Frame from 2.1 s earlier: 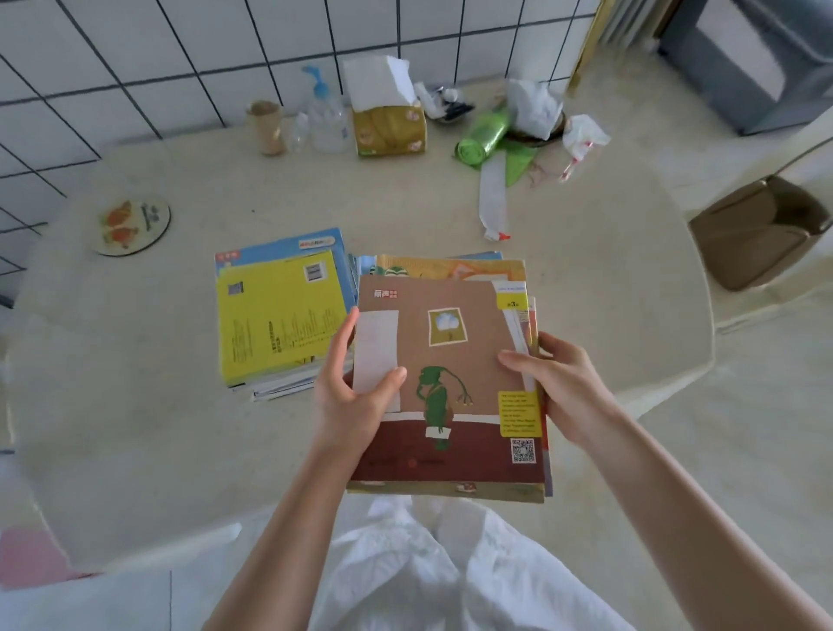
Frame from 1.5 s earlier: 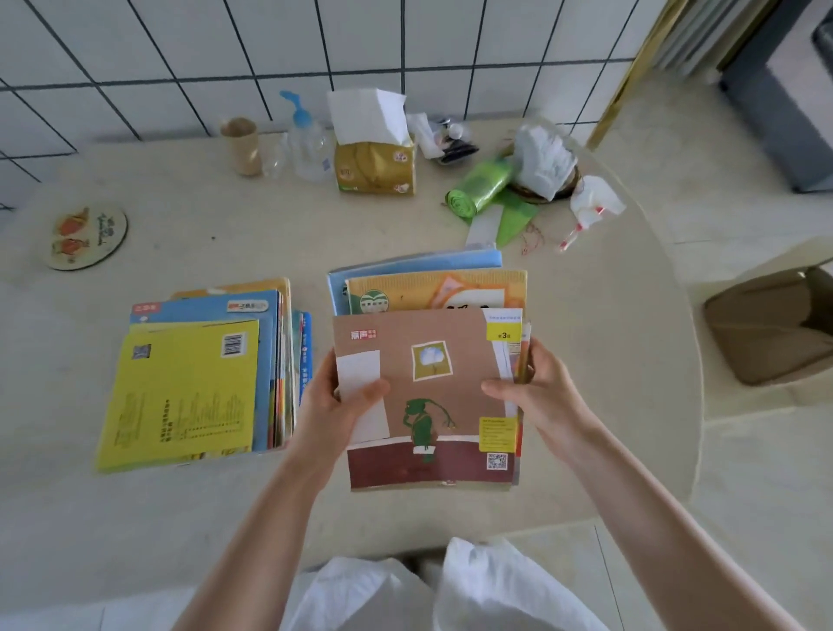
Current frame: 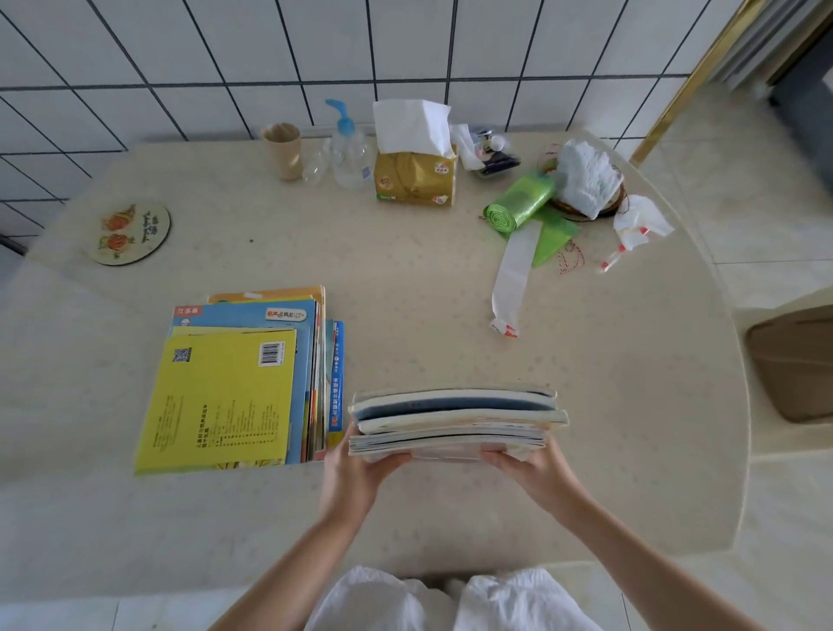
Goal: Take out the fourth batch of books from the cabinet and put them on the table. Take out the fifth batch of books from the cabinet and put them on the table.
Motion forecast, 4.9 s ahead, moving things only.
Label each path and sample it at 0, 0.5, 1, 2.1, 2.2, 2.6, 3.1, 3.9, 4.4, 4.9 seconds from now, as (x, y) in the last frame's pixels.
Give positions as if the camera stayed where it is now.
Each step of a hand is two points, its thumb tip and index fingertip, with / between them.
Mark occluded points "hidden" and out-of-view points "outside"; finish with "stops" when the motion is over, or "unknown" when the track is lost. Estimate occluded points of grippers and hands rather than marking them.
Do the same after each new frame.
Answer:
stack of books with brown cover: (453, 423) (433, 390) (407, 387) (404, 388) (404, 388) (404, 388) (404, 388) hidden hidden hidden
left hand: (414, 457)/(389, 423) (407, 403)/(372, 382) (389, 390)/(348, 385) (392, 427)/(373, 384) (403, 437)/(396, 390) (418, 528)/(439, 488) outside unknown
right hand: (483, 458)/(486, 433) (465, 382)/(469, 372) (435, 382)/(448, 377) (477, 430)/(477, 399) (484, 441)/(486, 408) (505, 566)/(518, 528) outside unknown

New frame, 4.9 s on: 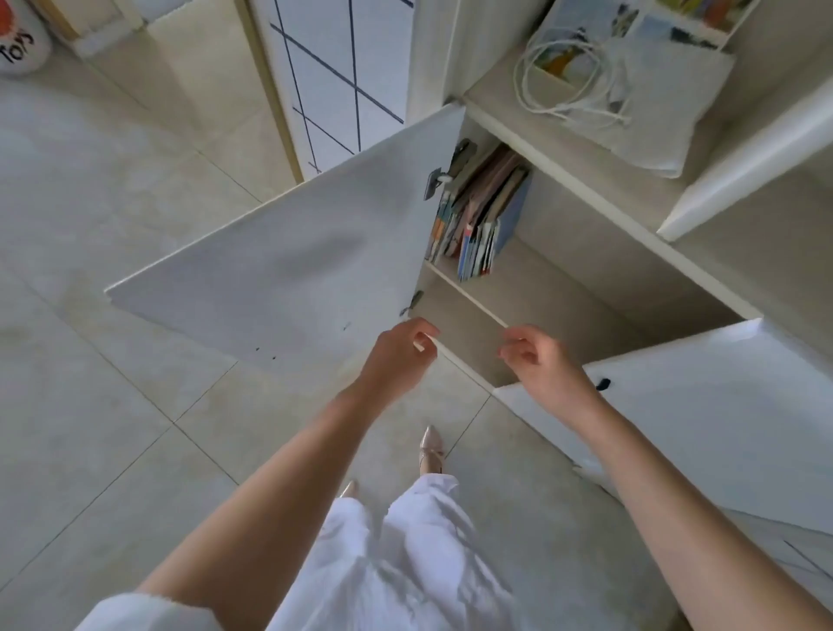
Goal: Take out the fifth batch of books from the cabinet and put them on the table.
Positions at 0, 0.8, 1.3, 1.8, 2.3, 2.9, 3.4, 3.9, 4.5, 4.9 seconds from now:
stack of books with blue cover: (492, 221) (490, 219) (503, 216) (508, 211) (490, 247) (478, 255) (458, 292) (461, 321) (462, 363) (463, 437)
left hand: (428, 345)/(439, 336) (464, 273)/(458, 252) (489, 269)/(473, 239) (501, 258)/(480, 237) (493, 289)/(472, 271) (473, 279)/(461, 267) (451, 302)/(435, 288) (443, 316)/(430, 306) (436, 360)/(411, 348) (462, 481)/(395, 459)
right hand: (504, 354)/(499, 344) (486, 182)/(502, 202) (489, 215)/(493, 216) (493, 219)/(496, 206) (478, 253)/(477, 253) (496, 257)/(510, 231) (486, 304)/(483, 278) (490, 329)/(490, 300) (495, 346)/(509, 322) (514, 422)/(517, 397)

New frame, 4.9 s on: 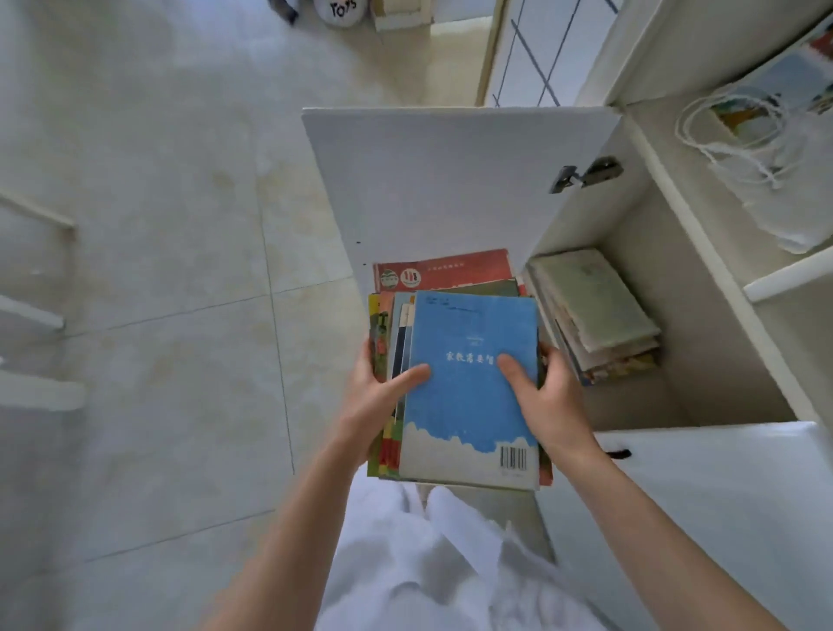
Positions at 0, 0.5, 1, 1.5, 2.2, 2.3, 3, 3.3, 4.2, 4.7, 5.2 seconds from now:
stack of books with blue cover: (458, 375) (225, 488) outside outside outside outside outside outside outside outside outside
left hand: (433, 367)/(397, 329) (170, 509)/(88, 501) outside outside outside outside outside outside outside outside outside
right hand: (502, 354)/(519, 348) (244, 450)/(261, 413) outside outside outside outside outside outside outside outside outside

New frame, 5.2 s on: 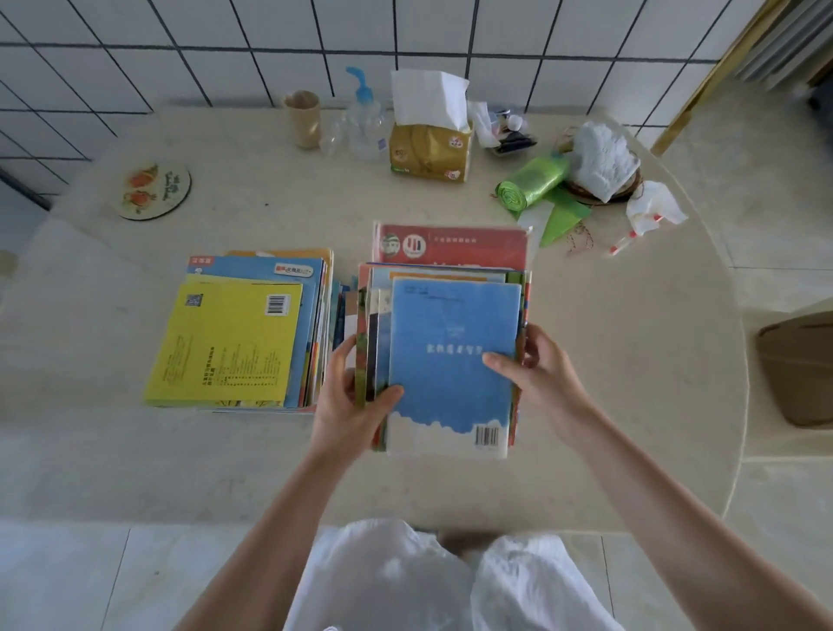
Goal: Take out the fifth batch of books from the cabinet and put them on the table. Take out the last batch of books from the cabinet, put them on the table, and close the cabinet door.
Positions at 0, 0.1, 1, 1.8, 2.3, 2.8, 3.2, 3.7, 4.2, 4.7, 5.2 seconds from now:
stack of books with blue cover: (445, 349) (429, 337) (404, 342) (400, 350) (400, 350) hidden hidden hidden hidden hidden hidden
left hand: (398, 392)/(361, 342) (387, 373)/(353, 331) (378, 347)/(356, 315) (449, 460)/(458, 442) outside outside outside unknown
right hand: (485, 357)/(495, 331) (467, 335)/(476, 319) (450, 341)/(449, 316) (505, 512)/(505, 479) outside outside unknown

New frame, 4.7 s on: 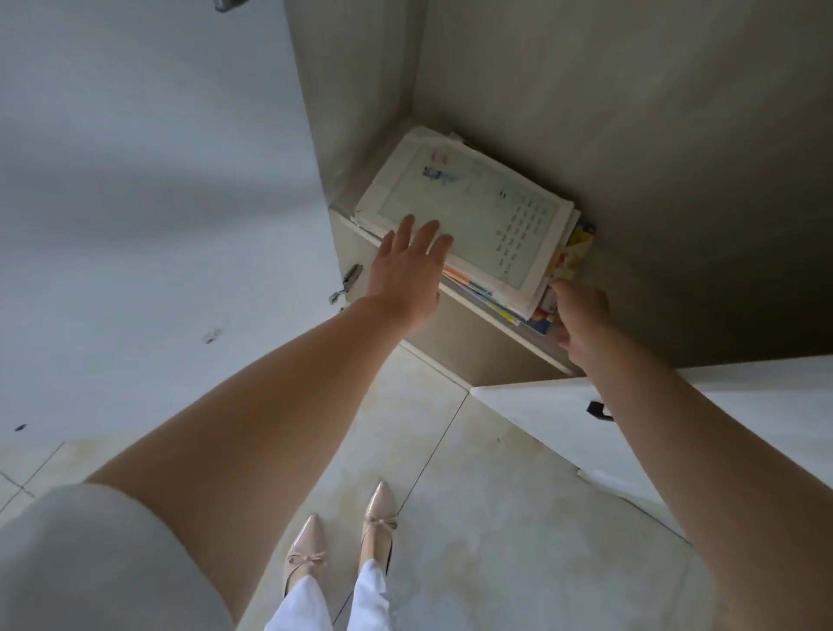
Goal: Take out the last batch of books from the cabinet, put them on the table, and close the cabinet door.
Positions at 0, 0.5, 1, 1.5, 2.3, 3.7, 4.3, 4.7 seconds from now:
stack of books with orange cover: (471, 228) (469, 224) (464, 215) (468, 180) (440, 65) (467, 174) (476, 211) (458, 272)
left hand: (427, 281)/(447, 229) (408, 277)/(439, 220) (397, 270)/(426, 213) (431, 260)/(415, 192) (399, 120)/(362, 95) (426, 220)/(410, 158) (421, 243)/(379, 159) (394, 317)/(341, 249)
right hand: (547, 284)/(546, 293) (530, 263)/(531, 268) (526, 259)/(521, 253) (502, 210)/(515, 212) (412, 91)/(427, 102) (489, 224)/(561, 115) (467, 258)/(494, 230) (489, 327)/(509, 285)

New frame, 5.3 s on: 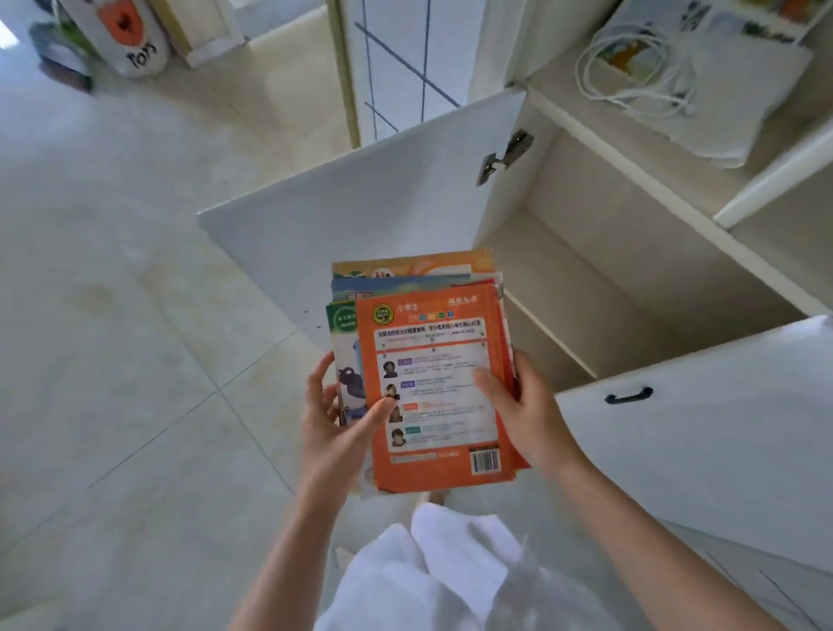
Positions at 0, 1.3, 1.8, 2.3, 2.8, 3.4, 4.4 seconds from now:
stack of books with orange cover: (429, 377) outside outside hidden hidden outside hidden
left hand: (391, 404)/(339, 352) outside unknown
right hand: (476, 373)/(479, 354) outside outside unknown

